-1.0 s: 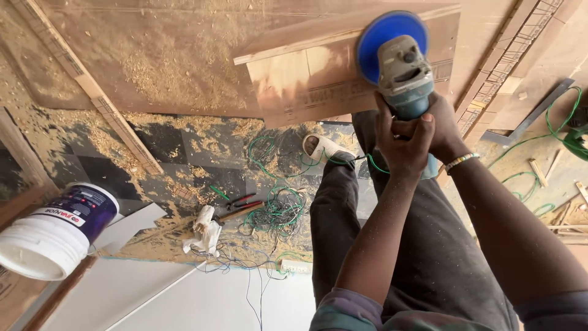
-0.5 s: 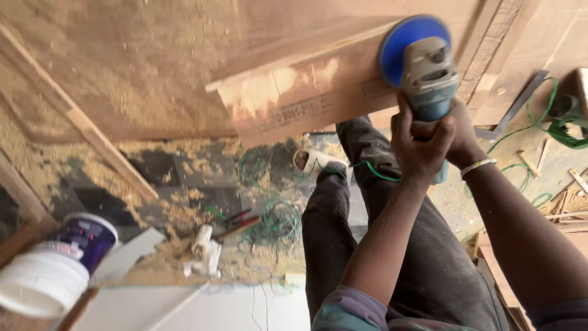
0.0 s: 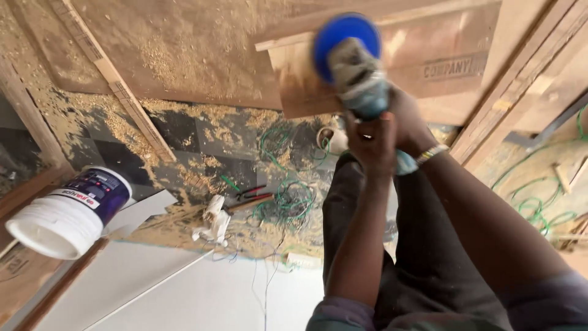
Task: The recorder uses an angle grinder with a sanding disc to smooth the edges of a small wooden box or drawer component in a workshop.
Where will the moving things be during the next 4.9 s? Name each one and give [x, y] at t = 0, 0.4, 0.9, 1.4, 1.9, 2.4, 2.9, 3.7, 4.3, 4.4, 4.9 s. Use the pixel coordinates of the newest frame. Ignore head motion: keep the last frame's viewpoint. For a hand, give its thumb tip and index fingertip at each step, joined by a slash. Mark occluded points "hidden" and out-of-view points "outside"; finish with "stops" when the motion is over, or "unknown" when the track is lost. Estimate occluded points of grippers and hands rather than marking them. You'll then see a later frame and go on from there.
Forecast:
angle grinder with blue sanding disc: [359, 80] [363, 77] [381, 88] [382, 87] [393, 83] [397, 88] [342, 83] [383, 73] [476, 64] [486, 63] [493, 64]
left hand: [388, 116]/[342, 98] [387, 112]/[339, 89] [391, 125]/[369, 99] [408, 124]/[354, 100] [418, 124]/[365, 99] [423, 125]/[370, 99] [371, 116]/[322, 97] [417, 108]/[362, 84] [510, 107]/[444, 70] [518, 104]/[453, 67] [526, 106]/[460, 65]
right hand: [357, 128]/[369, 93] [362, 125]/[376, 102] [380, 130]/[391, 123] [374, 133]/[385, 109] [386, 133]/[396, 111] [389, 135]/[401, 114] [343, 128]/[358, 94] [381, 119]/[392, 85] [450, 115]/[462, 92] [457, 112]/[471, 91] [458, 113]/[467, 103]

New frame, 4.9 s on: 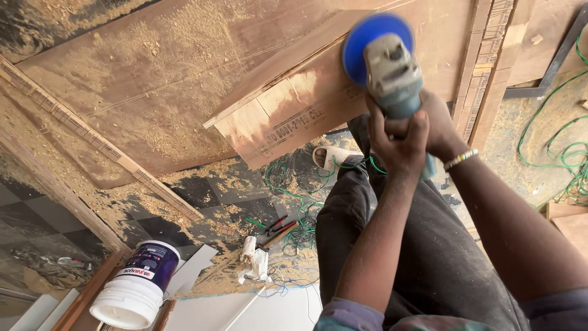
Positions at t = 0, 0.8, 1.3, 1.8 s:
angle grinder with blue sanding disc: [392, 77] [391, 112] [334, 137] [376, 120]
left hand: [421, 113]/[364, 89] [420, 148]/[367, 126] [364, 166]/[335, 149] [405, 159]/[351, 132]
right hand: [386, 125]/[397, 110] [386, 155]/[398, 138] [342, 169]/[351, 140] [371, 164]/[376, 144]

